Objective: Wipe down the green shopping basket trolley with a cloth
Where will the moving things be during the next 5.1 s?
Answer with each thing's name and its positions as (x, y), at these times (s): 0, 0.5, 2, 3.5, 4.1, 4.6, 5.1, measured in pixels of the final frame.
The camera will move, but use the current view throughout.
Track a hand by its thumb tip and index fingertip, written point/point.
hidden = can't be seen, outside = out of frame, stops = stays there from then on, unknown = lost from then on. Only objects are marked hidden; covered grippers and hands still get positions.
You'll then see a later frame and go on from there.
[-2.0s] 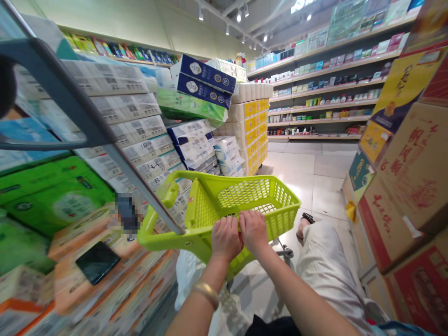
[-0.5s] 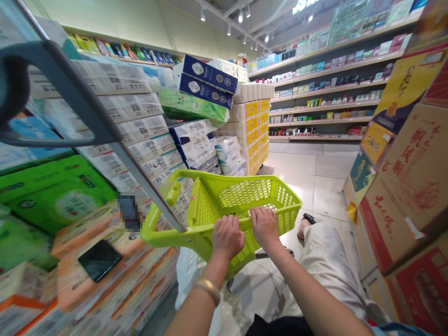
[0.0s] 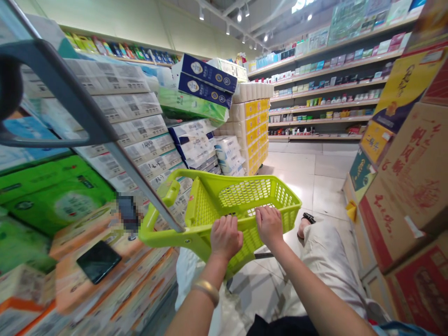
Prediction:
right hand: (256, 211)/(254, 213) (253, 213)/(251, 213) (253, 213)/(250, 214) (243, 214)/(242, 218) (251, 212)/(251, 217) (255, 210)/(256, 216) (268, 207)/(268, 213)

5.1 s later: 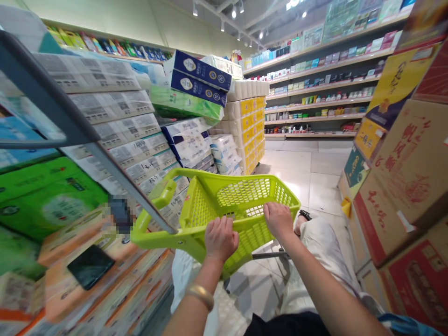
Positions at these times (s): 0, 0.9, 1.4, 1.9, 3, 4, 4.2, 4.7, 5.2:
left hand: (229, 232)/(231, 227) (222, 227)/(224, 222) (244, 233)/(247, 213) (252, 235)/(252, 224) (247, 235)/(250, 226) (247, 231)/(249, 226) (246, 234)/(248, 226) stops
right hand: (264, 206)/(264, 212) (265, 208)/(264, 211) (273, 209)/(271, 210) (272, 215)/(270, 216) (274, 219)/(271, 218) (255, 220)/(253, 220) (259, 222)/(258, 221) (254, 223)/(252, 222) (262, 221)/(260, 221)

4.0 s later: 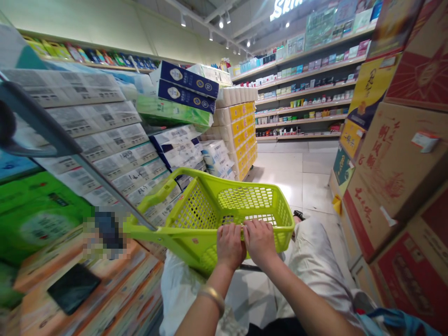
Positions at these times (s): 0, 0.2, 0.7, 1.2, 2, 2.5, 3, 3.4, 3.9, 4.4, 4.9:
green shopping basket trolley: (227, 214) (227, 214) (228, 213) (227, 213) (227, 217) (229, 222) (228, 224) (228, 220) (222, 208) (230, 205) (230, 203)
small white cloth: hidden hidden hidden hidden hidden (262, 260) (242, 266) (243, 259) (263, 249) (248, 247) (241, 244)
left hand: (240, 237)/(242, 232) (239, 240)/(241, 232) (239, 239)/(241, 233) (237, 240)/(240, 233) (235, 247)/(238, 242) (229, 249)/(232, 249) (224, 247)/(226, 256) (222, 241)/(224, 250) (225, 227)/(226, 235) (224, 221)/(224, 229) (222, 219)/(222, 227)
right hand: (247, 226)/(246, 226) (251, 227)/(250, 226) (246, 228)/(245, 227) (254, 226)/(253, 226) (253, 242)/(252, 240) (260, 261)/(253, 253) (243, 270)/(235, 258) (242, 262)/(236, 254) (260, 250)/(254, 240) (246, 247)/(241, 237) (240, 246)/(236, 235)

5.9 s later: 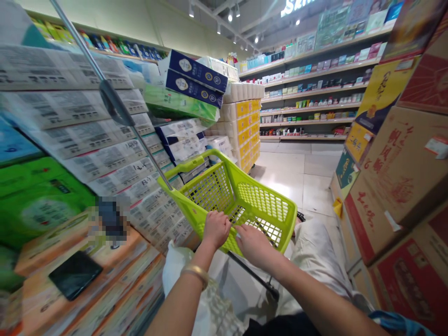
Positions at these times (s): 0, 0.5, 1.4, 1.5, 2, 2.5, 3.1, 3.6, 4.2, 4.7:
green shopping basket trolley: (234, 203) (234, 197) (240, 196) stops
small white cloth: (239, 237) (259, 246) (268, 238) (271, 235) (269, 235) (257, 237) (236, 239) (243, 240) (257, 235) (270, 233)
left hand: (227, 218)/(227, 226) (226, 212)/(226, 220) (248, 240)/(252, 241) (246, 242)/(249, 243) (238, 247)/(244, 250) (232, 248)/(238, 241) (237, 250)/(235, 236) (236, 250)/(237, 240) stops
right hand: (239, 238)/(234, 231) (257, 247)/(251, 235) (266, 237)/(260, 226) (270, 233)/(264, 223) (266, 233)/(262, 229) (256, 237)/(252, 232) (237, 238)/(234, 235) (244, 238)/(240, 234) (256, 234)/(251, 228) (269, 234)/(261, 224)

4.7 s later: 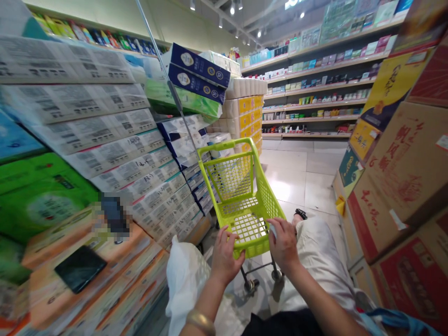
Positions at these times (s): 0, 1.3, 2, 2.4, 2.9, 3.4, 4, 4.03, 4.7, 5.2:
small white cloth: (272, 231) (267, 232) (263, 234) (270, 232) (256, 238) hidden hidden hidden hidden hidden
left hand: (240, 249)/(239, 239) (240, 250)/(240, 241) (239, 250)/(240, 243) (238, 251)/(238, 247) (239, 251)/(237, 248) (241, 251)/(238, 246) (240, 252)/(238, 247) (240, 252)/(238, 247) (238, 253)/(236, 249) (242, 252)/(240, 248)
right hand: (272, 231)/(264, 221) (266, 236)/(260, 225) (263, 239)/(255, 227) (271, 235)/(263, 224) (260, 242)/(251, 231) (246, 251)/(235, 239) (246, 252)/(234, 241) (246, 253)/(234, 241) (259, 246)/(248, 236) (255, 248)/(245, 237)

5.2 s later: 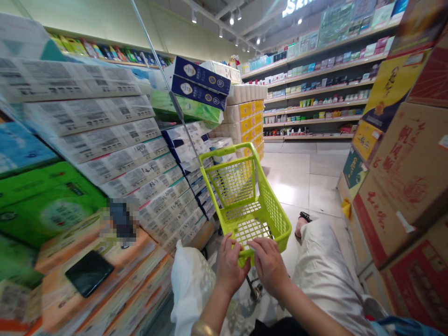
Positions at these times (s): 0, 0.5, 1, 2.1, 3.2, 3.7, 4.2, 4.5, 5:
small white cloth: hidden (269, 240) (273, 237) (270, 240) hidden (250, 253) (269, 241) (253, 251) (257, 247)
right hand: (259, 252)/(248, 241) (270, 244)/(261, 234) (274, 241)/(266, 230) (272, 245)/(264, 234) (255, 258)/(243, 246) (259, 255)/(248, 244) (270, 247)/(262, 235) (259, 255)/(247, 243) (263, 252)/(253, 240)

